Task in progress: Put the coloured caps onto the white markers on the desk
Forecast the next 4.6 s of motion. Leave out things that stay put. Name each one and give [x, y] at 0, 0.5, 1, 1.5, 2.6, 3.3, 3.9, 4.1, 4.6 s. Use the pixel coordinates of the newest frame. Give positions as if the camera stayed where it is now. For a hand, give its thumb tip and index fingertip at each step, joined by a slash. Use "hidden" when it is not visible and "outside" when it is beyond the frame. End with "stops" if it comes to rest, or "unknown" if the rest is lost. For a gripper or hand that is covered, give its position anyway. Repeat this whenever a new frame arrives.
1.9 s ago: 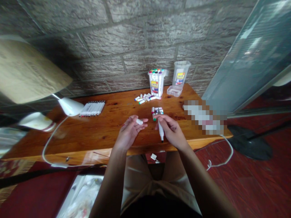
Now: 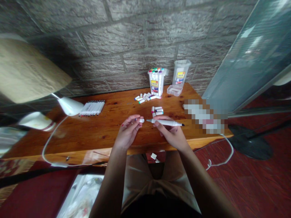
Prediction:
white cap with blue end: [141, 121] [143, 121] [142, 122] [141, 121] [140, 124] [138, 124] [135, 126] [135, 126] [138, 123]
left hand: [141, 121]/[139, 117] [142, 121]/[140, 117] [141, 120]/[140, 118] [140, 119]/[139, 117] [139, 121]/[141, 117] [137, 118]/[140, 119] [135, 118]/[138, 122] [135, 118]/[137, 123] [136, 119]/[137, 118]
right hand: [155, 123]/[153, 120] [157, 121]/[154, 117] [156, 123]/[153, 120] [157, 123]/[154, 119] [158, 120]/[164, 130] stops

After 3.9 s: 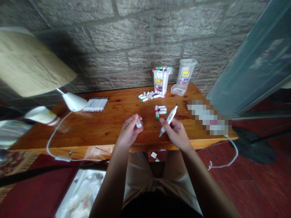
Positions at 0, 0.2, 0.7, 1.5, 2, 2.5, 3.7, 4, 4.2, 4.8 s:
white dual-tip marker: [169, 120] [168, 120] [169, 121] [175, 117] [174, 119] hidden [171, 126] [170, 124] [170, 122] [171, 118]
white cap with blue end: [139, 124] [139, 124] [141, 121] [145, 119] stops
left hand: [138, 116]/[141, 120] [139, 115]/[141, 121] [140, 116]/[140, 116] [146, 123]/[144, 116] [145, 121]/[144, 116] [146, 122]/[144, 116] [147, 123]/[144, 117] [147, 124]/[145, 117] [146, 122]/[145, 117] [145, 120]/[146, 115]
right hand: [160, 120]/[166, 129] [160, 120]/[165, 129] [161, 119]/[166, 129] [168, 115]/[167, 118] [166, 118]/[164, 116] unknown

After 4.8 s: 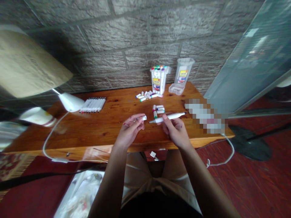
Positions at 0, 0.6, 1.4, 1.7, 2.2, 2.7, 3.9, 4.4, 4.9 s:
white dual-tip marker: [168, 117] [170, 116] [167, 119] [167, 121] [167, 122] [170, 119] [159, 113] [152, 121] [153, 120]
white cap with blue end: [144, 118] [146, 118] [148, 123] [149, 124] [149, 124] [154, 125] hidden hidden hidden
left hand: [142, 119]/[144, 115] [146, 122]/[146, 116] [150, 128]/[148, 123] [151, 128]/[149, 122] [151, 129]/[150, 122] [150, 127]/[150, 123] [146, 121]/[150, 122] stops
right hand: [164, 115]/[161, 124] [166, 113]/[161, 123] [154, 125]/[151, 121] [154, 126]/[150, 122] [154, 127]/[151, 123] [155, 123]/[154, 123] [159, 119]/[153, 118] [155, 123]/[149, 125] [154, 124]/[147, 126]

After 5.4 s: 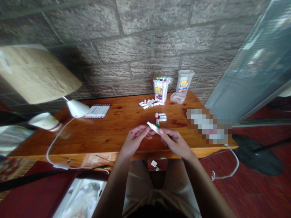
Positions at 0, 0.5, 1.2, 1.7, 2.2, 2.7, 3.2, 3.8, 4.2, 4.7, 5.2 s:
white dual-tip marker: [156, 129] [157, 127] [157, 128] [152, 132] [141, 135] [142, 133] [142, 134] [142, 133] [143, 133] [142, 133] [144, 101]
white cap with blue end: hidden hidden hidden [162, 140] [139, 149] [138, 147] [138, 148] [138, 147] [138, 148] [138, 147] [138, 131]
white cap with blue end: [163, 117] [163, 117] [163, 117] [163, 117] [163, 117] [163, 117] [163, 117] [163, 117] [163, 117] [161, 117] [163, 104]
left hand: [149, 129]/[153, 130] [149, 129]/[152, 130] [149, 129]/[153, 130] [151, 131]/[152, 130] [143, 123]/[147, 126] [144, 124]/[148, 127] [145, 124]/[148, 126] [145, 124]/[148, 126] [145, 124]/[148, 127] [145, 124]/[148, 126] [147, 102]/[147, 103]
right hand: [158, 131]/[151, 136] [158, 131]/[152, 132] [160, 130]/[158, 138] [152, 138]/[145, 131] [160, 123]/[157, 122] [159, 113]/[159, 114] [159, 116]/[159, 116] [160, 111]/[159, 109] [160, 111]/[159, 112] [158, 119]/[158, 117] [160, 107]/[160, 105]

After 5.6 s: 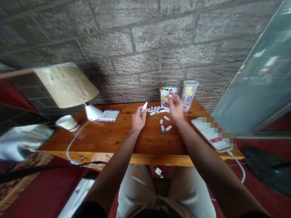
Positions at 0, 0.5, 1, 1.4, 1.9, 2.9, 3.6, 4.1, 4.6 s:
white dual-tip marker: [143, 109] [150, 112] [151, 112] [150, 113] [151, 113] [153, 112] [155, 111] [165, 107] [166, 110]
white cap with blue end: [145, 125] [145, 116] [145, 116] [145, 116] [146, 116] [147, 116] [149, 117] [160, 117] hidden
white cap with blue end: [170, 96] [161, 104] [158, 107] [157, 109] [159, 110] [164, 105] [163, 104] [171, 97] hidden
left hand: [146, 109]/[145, 107] [152, 112]/[152, 113] [153, 113]/[152, 112] [153, 114]/[152, 113] [154, 115]/[153, 113] [153, 114]/[152, 113] [155, 114]/[154, 114] [151, 111]/[154, 119] [155, 115]/[154, 122]
right hand: [167, 94]/[167, 93] [162, 101]/[163, 101] [159, 105]/[159, 103] [156, 108]/[157, 107] [158, 105]/[156, 109] [158, 105]/[161, 111] [156, 108]/[156, 108] [165, 98]/[161, 102] [164, 104]/[164, 114]

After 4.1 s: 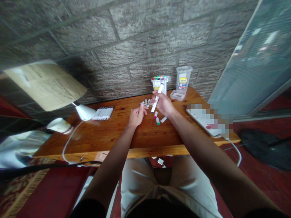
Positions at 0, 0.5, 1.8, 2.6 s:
white dual-tip marker: [157, 99] [158, 101] [155, 103] [153, 104]
white cap with blue end: [161, 87] hidden hidden [148, 101]
left hand: [143, 105]/[148, 113] [149, 108]/[149, 115] [150, 110]/[149, 115] [150, 110]/[149, 116]
right hand: [156, 88]/[153, 94] [154, 95]/[157, 105] [151, 98]/[159, 107] [147, 101]/[152, 108]

